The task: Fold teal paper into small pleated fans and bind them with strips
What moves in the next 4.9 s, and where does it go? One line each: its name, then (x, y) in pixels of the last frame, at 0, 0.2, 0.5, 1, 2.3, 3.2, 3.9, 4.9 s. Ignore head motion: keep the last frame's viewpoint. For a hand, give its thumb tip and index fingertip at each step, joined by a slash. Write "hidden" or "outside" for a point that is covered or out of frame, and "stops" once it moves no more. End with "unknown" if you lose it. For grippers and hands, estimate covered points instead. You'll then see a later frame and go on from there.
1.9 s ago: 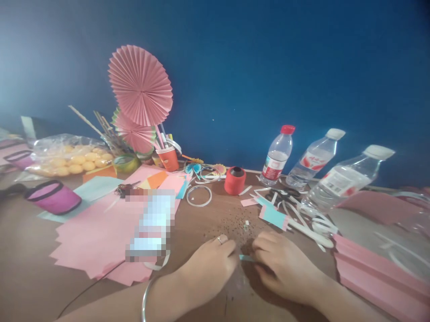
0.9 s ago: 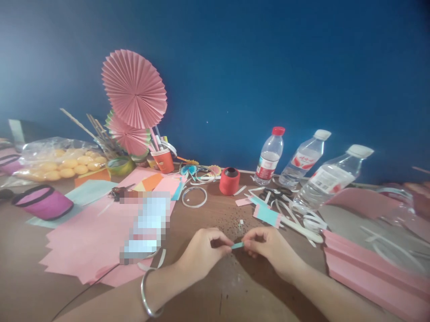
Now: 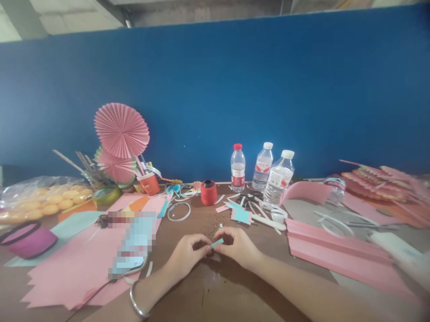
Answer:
teal pleated paper: (217, 243) (212, 246) (208, 242) (210, 242) (218, 246) (229, 243) (235, 226) (235, 226)
left hand: (212, 247)/(213, 251) (211, 247)/(213, 248) (209, 245)/(210, 243) (212, 245)/(211, 239) (181, 214)/(184, 209) unknown
right hand: (217, 247)/(216, 243) (218, 247)/(215, 248) (219, 247)/(216, 246) (215, 249)/(211, 252) (226, 238)/(223, 233) (238, 235)/(232, 234) (230, 255)/(227, 260) (227, 250)/(217, 243)

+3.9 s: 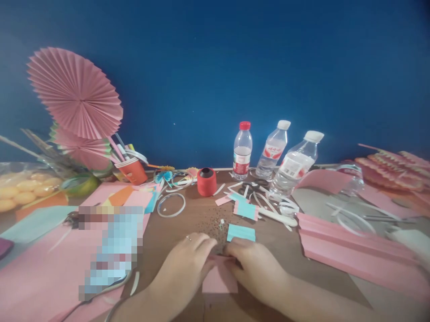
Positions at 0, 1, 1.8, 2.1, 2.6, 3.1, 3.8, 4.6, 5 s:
pink paper square: (220, 276) (223, 267) (223, 268) (224, 266) stops
left hand: (212, 261)/(217, 258) (212, 312)/(219, 275) (204, 313)/(221, 268) (199, 312)/(220, 270) (199, 315)/(221, 271) (203, 313)/(218, 270) (202, 313)/(220, 270) (202, 314)/(219, 257) (198, 311)/(216, 258)
right hand: (234, 260)/(230, 265) (231, 254)/(218, 246) (228, 257)/(218, 249) (225, 246)/(221, 248) (227, 251)/(223, 250) (225, 251)/(218, 246) (225, 254)/(221, 252) (225, 253)/(225, 254) (224, 252)/(215, 246)

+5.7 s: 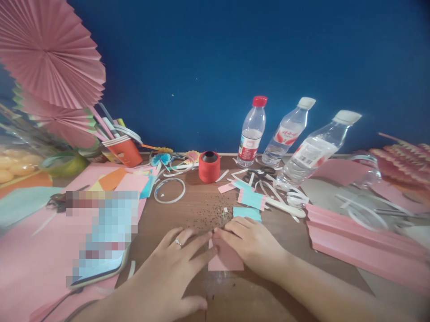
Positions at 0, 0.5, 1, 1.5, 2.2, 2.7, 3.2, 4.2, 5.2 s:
pink paper square: (225, 255) (225, 254) (226, 253) (226, 252) (225, 262) (224, 263) (224, 265) stops
left hand: (198, 303)/(220, 246) (215, 300)/(220, 239) (221, 288)/(221, 237) (218, 283)/(223, 235) (213, 243)/(215, 244) (213, 244)/(215, 247) (212, 250)/(216, 251) (193, 259)/(205, 258) (208, 269)/(217, 263)
right hand: (227, 241)/(219, 236) (230, 240)/(227, 241) (236, 242)/(234, 240) (248, 235)/(243, 239) (231, 239)/(231, 244) (229, 243)/(228, 247) (231, 247)/(229, 251) (241, 249)/(230, 251) (228, 255)/(238, 257)

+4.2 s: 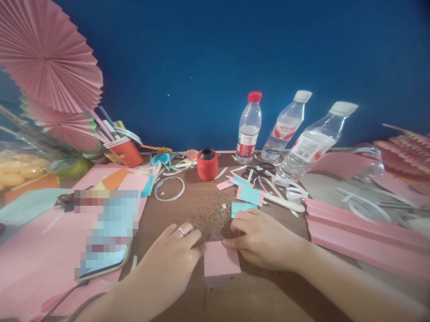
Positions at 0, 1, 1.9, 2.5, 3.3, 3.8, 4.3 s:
pink paper square: (221, 259) (222, 261) (222, 256) (221, 253) (220, 256) (213, 250) (208, 247)
white-handled knife: (279, 201) (279, 201) (279, 201) (279, 201) (273, 182) (272, 191) (244, 245)
left hand: (192, 254)/(203, 253) (206, 263)/(215, 257) (212, 277)/(216, 273) (210, 278)/(216, 273) (208, 273)/(223, 249) (202, 264)/(217, 241) (200, 250)/(216, 235)
right hand: (238, 244)/(227, 246) (226, 249)/(236, 252) (232, 235)/(226, 238) (231, 229)/(228, 231) (284, 186)/(278, 192) (279, 198)/(272, 201) (276, 252)/(257, 246)

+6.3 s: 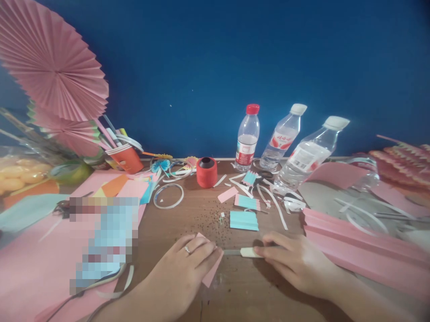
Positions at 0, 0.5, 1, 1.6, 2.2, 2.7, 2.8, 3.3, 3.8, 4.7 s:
left hand: (199, 271)/(225, 254) (204, 274)/(227, 257) (209, 275)/(228, 257) (209, 276)/(227, 258) (199, 287)/(227, 263) (199, 307)/(226, 264) (200, 308)/(226, 264) (200, 312)/(227, 264) (203, 321)/(231, 270) outside/(236, 270)

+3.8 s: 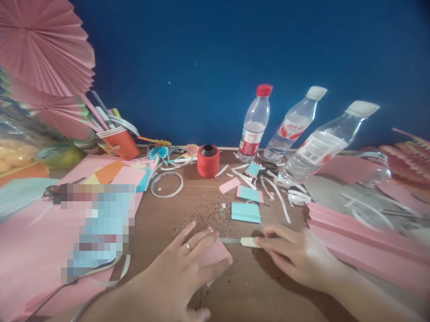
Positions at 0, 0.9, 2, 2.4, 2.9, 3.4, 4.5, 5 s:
pink paper square: (214, 256) (214, 253) (215, 254) (216, 253) (218, 258) (222, 255) (227, 255) (224, 257)
white-handled knife: (244, 241) (242, 238) (238, 234) (238, 211) (243, 211) (252, 220) (231, 224) (214, 232)
left hand: (201, 311)/(231, 262) (205, 316)/(237, 263) (205, 313)/(237, 265) (207, 308)/(237, 261) (206, 295)/(228, 255) (210, 282)/(225, 236) (209, 251)/(224, 240) (208, 251)/(217, 246)
right hand: (274, 246)/(258, 242) (271, 242)/(256, 240) (265, 237)/(251, 236) (263, 226)/(250, 215) (266, 226)/(255, 214) (255, 233)/(259, 232) (238, 237)/(238, 237) (241, 242)/(236, 249)

